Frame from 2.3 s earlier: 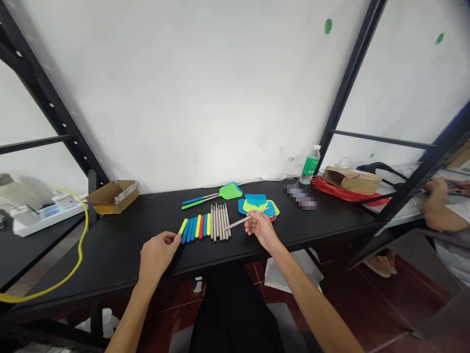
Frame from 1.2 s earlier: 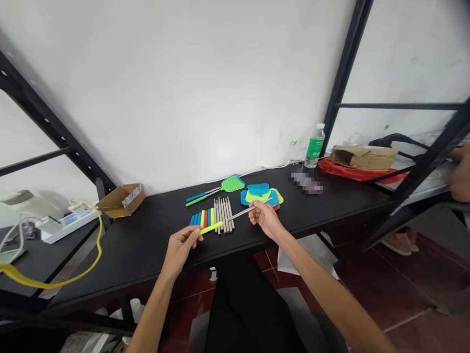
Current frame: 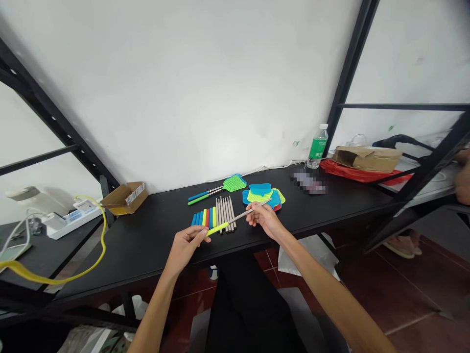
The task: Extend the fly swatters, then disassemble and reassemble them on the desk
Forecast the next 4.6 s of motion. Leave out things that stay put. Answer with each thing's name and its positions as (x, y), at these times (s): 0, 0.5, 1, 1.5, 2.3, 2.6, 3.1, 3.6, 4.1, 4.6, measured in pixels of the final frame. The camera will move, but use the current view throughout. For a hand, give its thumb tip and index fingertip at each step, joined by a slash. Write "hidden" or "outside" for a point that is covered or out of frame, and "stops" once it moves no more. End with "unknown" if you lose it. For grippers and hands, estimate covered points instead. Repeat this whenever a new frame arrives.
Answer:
yellow swatter handle: (216, 229) (216, 229) (212, 227) (208, 226) (201, 224) (202, 225) (203, 226) (192, 230) stops
telescopic metal rod: (246, 213) (245, 213) (242, 214) (238, 214) (233, 213) (233, 215) (234, 216) (222, 215) (224, 219) (224, 219)
left hand: (206, 231)/(209, 231) (206, 233)/(209, 231) (203, 229)/(205, 228) (197, 228)/(199, 225) (191, 224)/(193, 224) (191, 225)/(194, 224) (195, 227)/(196, 227) (192, 225)/(198, 226) stops
right hand: (252, 206)/(248, 211) (250, 207)/(242, 213) (249, 206)/(243, 207) (247, 210)/(242, 213) (246, 210)/(244, 209) (246, 211)/(245, 212) (246, 211)/(245, 213) (253, 205)/(252, 200) (255, 211)/(255, 203) (262, 200)/(258, 201)

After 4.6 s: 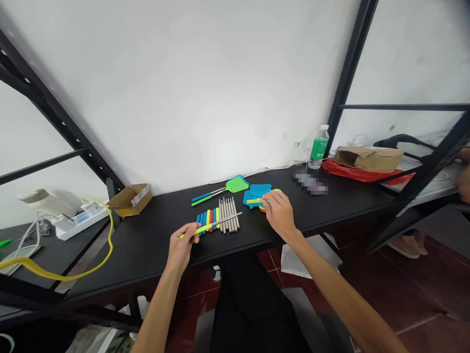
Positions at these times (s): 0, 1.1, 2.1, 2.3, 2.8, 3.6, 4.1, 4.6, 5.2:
yellow mesh swatter head: (260, 201) (263, 207) (258, 207) stops

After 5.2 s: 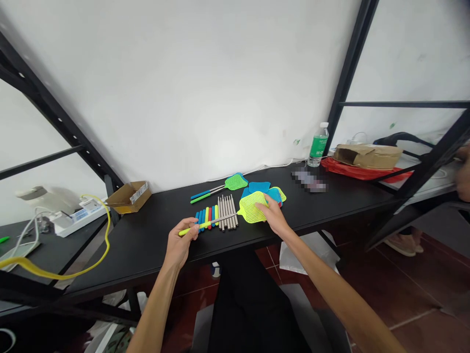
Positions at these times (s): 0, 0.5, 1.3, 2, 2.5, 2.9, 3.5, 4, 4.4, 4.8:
yellow swatter handle: (195, 227) (190, 225) (191, 193) (202, 197) (200, 202) stops
telescopic metal rod: (224, 219) (219, 213) (213, 185) (219, 189) stops
yellow mesh swatter head: (253, 207) (247, 201) (234, 178) (237, 182) stops
telescopic metal rod: (234, 210) (234, 210) (234, 210) (234, 210) (234, 210) (234, 210) (234, 210) (234, 211) (239, 208) (254, 207)
left hand: (198, 226)/(197, 221) (191, 222)/(191, 220) (196, 191)/(192, 192) (204, 196)/(200, 197) (194, 208)/(191, 209) (193, 223)/(191, 225) (195, 226)/(191, 234) (194, 227)/(191, 234) (192, 228)/(191, 234) (187, 224)/(188, 221)
right hand: (257, 205)/(254, 195) (257, 200)/(253, 193) (256, 201)/(250, 195) (256, 202)/(249, 196) (256, 203)/(249, 197) (253, 206)/(247, 202) (248, 210)/(244, 208) (237, 212)/(241, 218) (239, 210)/(245, 216) (249, 212)/(248, 211)

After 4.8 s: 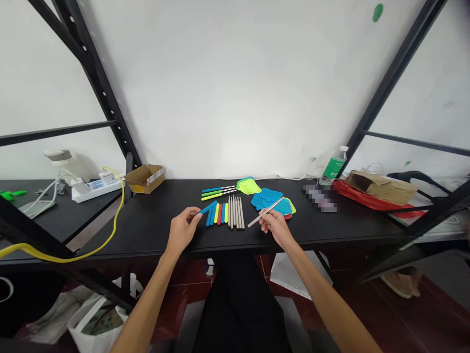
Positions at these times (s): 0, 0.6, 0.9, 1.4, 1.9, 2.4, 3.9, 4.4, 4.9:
blue swatter handle: (206, 209) (231, 221) (232, 223) (232, 227) (230, 223) (221, 219) (220, 221) (218, 217) (217, 223)
telescopic metal rod: (266, 212) (265, 215) (267, 213) (267, 214) (263, 212) (257, 213) (255, 218) (251, 212) (248, 218)
left hand: (201, 214)/(201, 212) (224, 224)/(226, 221) (225, 225)/(228, 223) (227, 230)/(228, 226) (225, 226)/(227, 223) (219, 219)/(220, 216) (219, 219)/(220, 221) (216, 216)/(218, 215) (221, 222)/(222, 220)
right hand: (262, 215)/(260, 215) (269, 209)/(260, 213) (271, 210)/(261, 213) (269, 210)/(260, 212) (267, 208)/(265, 211) (269, 208)/(259, 211) (264, 212)/(257, 216) (274, 205)/(264, 208) (261, 215)/(251, 219)

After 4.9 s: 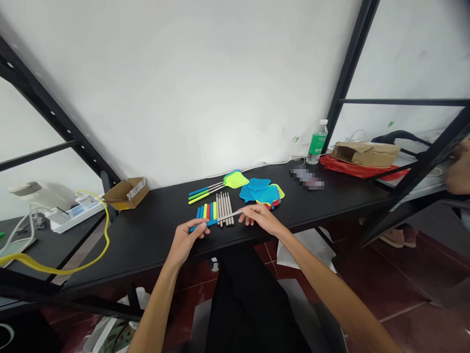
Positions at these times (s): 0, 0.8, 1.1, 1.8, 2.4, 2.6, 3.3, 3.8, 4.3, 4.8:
telescopic metal rod: (235, 214) (233, 211) (232, 211) (232, 212) (232, 214) (233, 214) (227, 210) stops
blue mesh swatter head: (259, 184) (259, 184) (259, 184) (259, 184) (259, 184) (259, 184) (258, 183) (259, 183) (259, 179) (254, 206)
right hand: (244, 209)/(236, 215) (247, 206)/(246, 206) (246, 208)/(245, 208) (245, 208)/(243, 208) (244, 210)/(243, 211) (244, 209)/(244, 210) (254, 185)/(260, 169) (255, 188)/(261, 175) (257, 183)/(259, 178) (256, 202)/(260, 207)

